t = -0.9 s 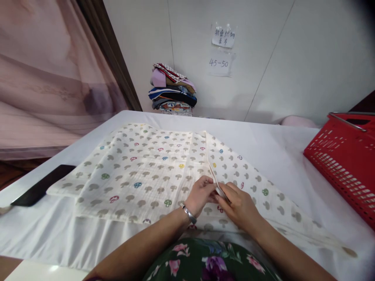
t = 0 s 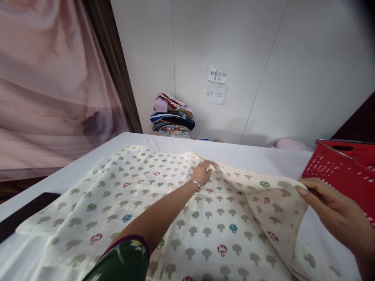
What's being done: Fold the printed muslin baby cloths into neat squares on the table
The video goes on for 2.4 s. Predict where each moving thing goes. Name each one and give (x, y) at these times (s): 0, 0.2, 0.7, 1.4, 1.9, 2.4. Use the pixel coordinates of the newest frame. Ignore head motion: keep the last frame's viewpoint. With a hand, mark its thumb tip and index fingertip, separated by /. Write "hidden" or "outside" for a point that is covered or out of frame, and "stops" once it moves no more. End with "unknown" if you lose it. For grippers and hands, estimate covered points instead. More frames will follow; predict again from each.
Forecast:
left hand: (209, 171)/(214, 164) (209, 168)/(214, 164) (206, 166)/(207, 155) (207, 164)/(207, 165) (204, 166)/(202, 171) (202, 174)/(200, 177)
right hand: (300, 191)/(295, 187) (306, 188)/(302, 184) (320, 188)/(318, 183) (329, 181)/(326, 178) (314, 167)/(316, 169) (336, 168)/(331, 170)

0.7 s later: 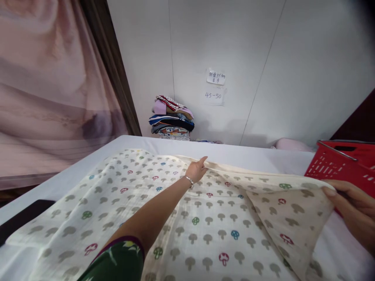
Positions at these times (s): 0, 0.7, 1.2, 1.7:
cream mushroom-print muslin cloth: (185, 212) (180, 213) (183, 219) (180, 220)
left hand: (206, 169)/(207, 157) (207, 167)/(207, 168) (203, 170)/(202, 175) (202, 178)/(199, 182)
right hand: (325, 192)/(323, 187) (334, 185)/(331, 181) (319, 170)/(320, 172) (342, 171)/(336, 172)

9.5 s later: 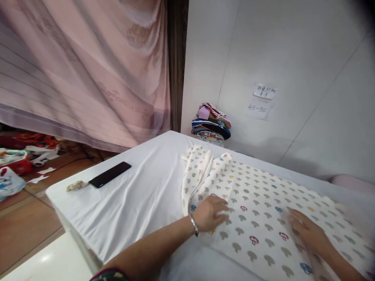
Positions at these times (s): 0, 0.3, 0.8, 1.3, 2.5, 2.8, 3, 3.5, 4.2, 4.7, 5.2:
cream mushroom-print muslin cloth: (264, 209) (258, 209) (245, 205) (242, 201) (218, 187) (217, 190) (217, 191) (216, 188) (226, 186) (225, 181) (194, 177)
left hand: (227, 216)/(230, 210) (200, 188)/(198, 181) (195, 187)/(196, 189) (195, 188)/(197, 189) (170, 163)/(173, 165) (167, 168)/(171, 164) (166, 170)/(170, 165) (161, 172)/(163, 169) (186, 208)/(197, 199) (190, 213)/(200, 202) (120, 153)/(119, 145)
right hand: (293, 217)/(290, 213) (221, 186)/(218, 182) (205, 172)/(206, 173) (203, 161)/(206, 156) (176, 161)/(179, 161) (171, 163)/(172, 164) (166, 168)/(166, 167) (166, 177)/(161, 176) (182, 149)/(185, 153) (179, 151)/(182, 150) (198, 120)/(197, 118)

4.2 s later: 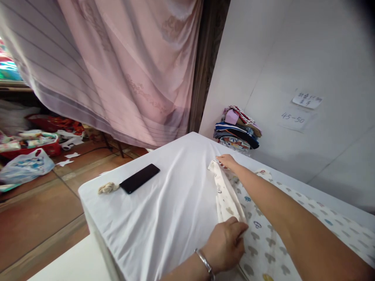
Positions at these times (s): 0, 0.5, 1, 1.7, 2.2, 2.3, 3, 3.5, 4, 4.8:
cream mushroom-print muslin cloth: (290, 222) (285, 213) (251, 204) (214, 191) (236, 192) (239, 194) (249, 215) (278, 231) (288, 239) (286, 237)
left hand: (238, 242)/(251, 233) (242, 250)/(254, 237) (169, 164)/(166, 152) (150, 167)/(152, 162) (147, 173)/(151, 167) (147, 173)/(150, 167) (148, 175)/(151, 169) (166, 176)/(168, 171) (206, 240)/(208, 238) (261, 279)/outside
right hand: (216, 157)/(217, 162) (209, 159)/(212, 157) (240, 127)/(239, 126) (201, 138)/(202, 135) (182, 184)/(183, 175) (178, 189)/(179, 178) (204, 269)/(198, 237) outside outside outside

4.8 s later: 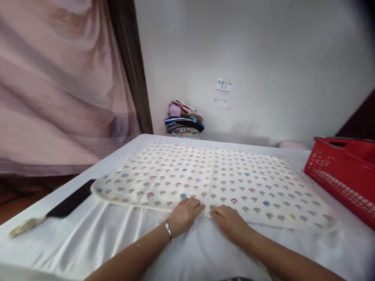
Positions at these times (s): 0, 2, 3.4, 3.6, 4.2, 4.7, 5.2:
cream mushroom-print muslin cloth: (210, 180) (212, 172) (207, 170) (209, 169) (224, 174) (239, 177) (234, 180)
left hand: (197, 212)/(204, 209) (136, 195)/(138, 196) unknown

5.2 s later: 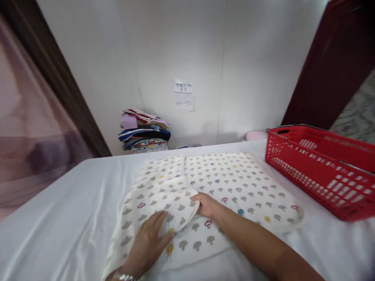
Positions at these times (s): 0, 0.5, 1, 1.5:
cream mushroom-print muslin cloth: (202, 197) (200, 193) (223, 189) (221, 187)
left hand: (169, 231)/(169, 213) (151, 234)/(164, 214) (182, 242)/(199, 235) (190, 237)/(197, 229)
right hand: (191, 201)/(186, 193) (211, 176)/(205, 173) (300, 206)/(293, 198) (290, 186)/(286, 178)

